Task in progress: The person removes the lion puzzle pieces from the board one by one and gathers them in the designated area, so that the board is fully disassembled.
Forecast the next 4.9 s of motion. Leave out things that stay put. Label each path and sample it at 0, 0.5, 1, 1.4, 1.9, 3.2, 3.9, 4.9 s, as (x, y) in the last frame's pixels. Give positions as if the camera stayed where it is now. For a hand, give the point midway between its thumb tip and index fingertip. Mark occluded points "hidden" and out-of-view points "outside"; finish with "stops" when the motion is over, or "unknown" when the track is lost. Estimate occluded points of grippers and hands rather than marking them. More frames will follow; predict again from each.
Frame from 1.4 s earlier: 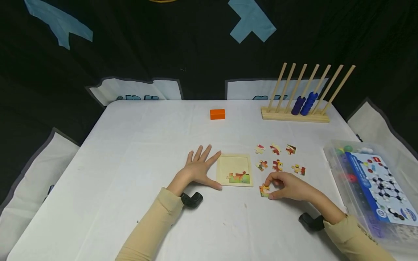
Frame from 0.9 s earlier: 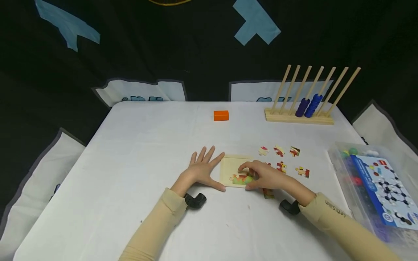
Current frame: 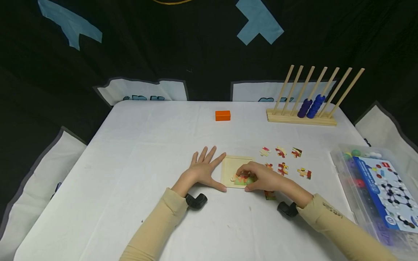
green and orange edge puzzle piece: (238, 180) (239, 181) (238, 182) (256, 182) (289, 191) hidden hidden hidden
right hand: (235, 181) (235, 181) (235, 183) (252, 183) (284, 192) (244, 179) (245, 181) (241, 177)

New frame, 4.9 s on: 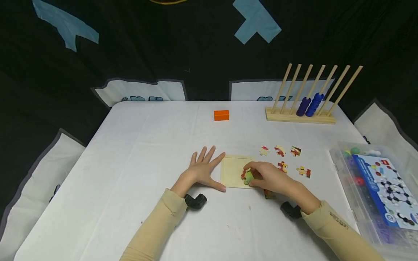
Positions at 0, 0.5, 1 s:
green and red corner puzzle piece: (248, 177) (287, 177) (310, 195)
right hand: (241, 177) (279, 177) (300, 195)

